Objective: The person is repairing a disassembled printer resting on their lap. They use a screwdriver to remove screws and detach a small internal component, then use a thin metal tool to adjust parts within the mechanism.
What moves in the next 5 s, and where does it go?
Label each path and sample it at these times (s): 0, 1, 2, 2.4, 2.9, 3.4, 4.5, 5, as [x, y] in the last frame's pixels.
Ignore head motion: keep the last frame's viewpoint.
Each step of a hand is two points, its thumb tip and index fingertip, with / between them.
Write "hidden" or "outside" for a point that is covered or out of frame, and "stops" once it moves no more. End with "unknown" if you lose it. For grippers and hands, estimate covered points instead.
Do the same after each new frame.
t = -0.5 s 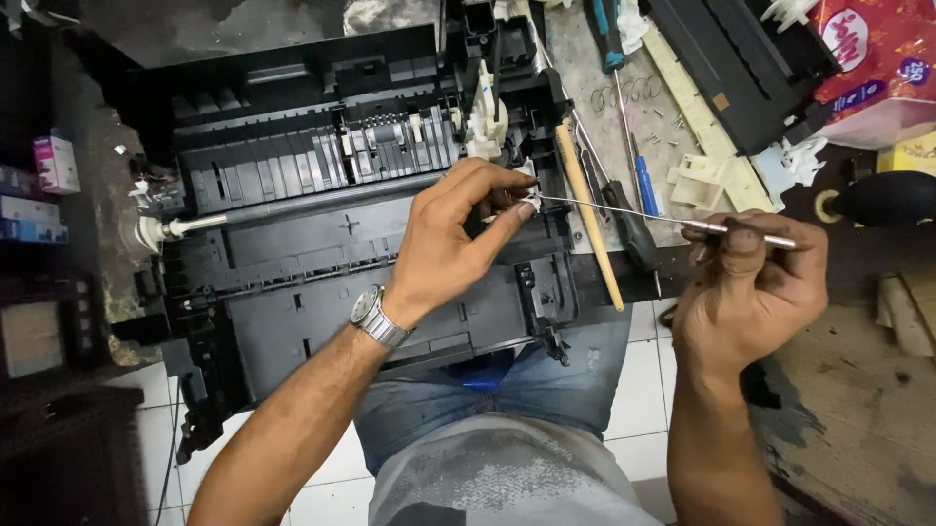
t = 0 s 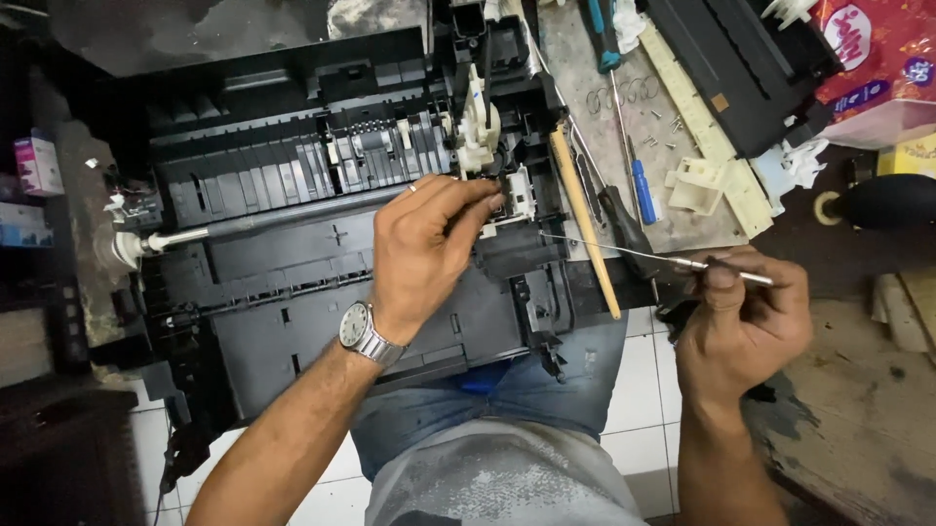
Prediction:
thin metal pick tool: [682, 262] [637, 260] [637, 263] [641, 266] [644, 265] [648, 266] [643, 263] [647, 253]
left hand: [500, 198]/[498, 190] [501, 195]/[482, 216] [499, 212]/[490, 226] [511, 229]/[496, 235] [514, 234]/[492, 229] [509, 231]/[508, 218] [524, 235]/[518, 213] [520, 237]/[517, 216]
right hand: [721, 261]/[731, 265] [663, 262]/[673, 269] [666, 265]/[674, 273] [675, 271]/[681, 278] [680, 269]/[686, 279] [687, 268]/[691, 284] [678, 265]/[688, 270] [694, 246]/[686, 259]

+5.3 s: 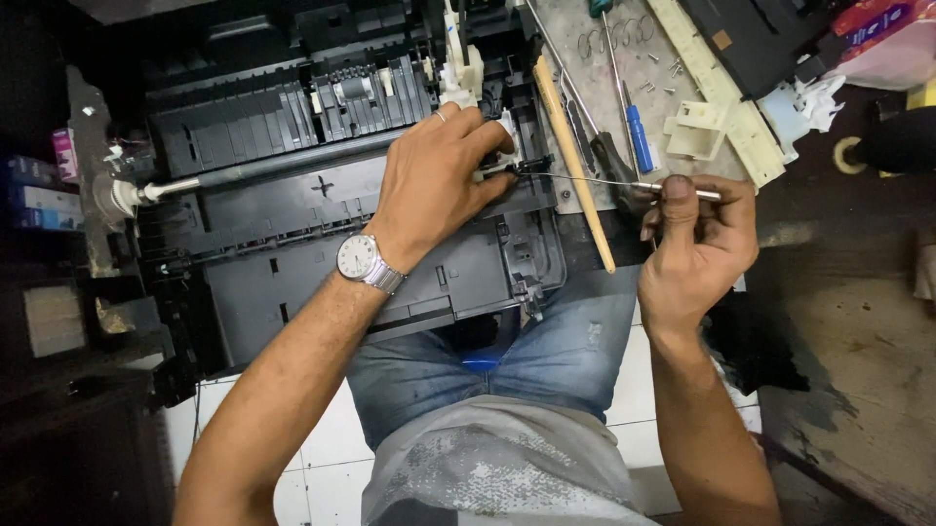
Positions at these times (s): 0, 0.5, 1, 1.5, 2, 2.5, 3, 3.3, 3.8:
thin metal pick tool: [635, 184] [631, 184] [625, 186] [697, 147] [627, 111] hidden hidden hidden hidden
left hand: [505, 180]/[499, 156] [508, 180]/[495, 153] [506, 179]/[494, 151] [515, 179]/[499, 154] [402, 90]/[412, 86] [397, 101]/[403, 78] [348, 111]/[368, 73] [354, 113]/[369, 78] [353, 113]/[368, 81]
right hand: [682, 174]/[677, 187] [673, 177]/[680, 194] [659, 178]/[673, 188] [739, 123]/[735, 128] [621, 139]/[627, 125] [581, 113]/[595, 101] [534, 123]/[547, 138] [524, 118]/[549, 83] [532, 134]/[516, 130]

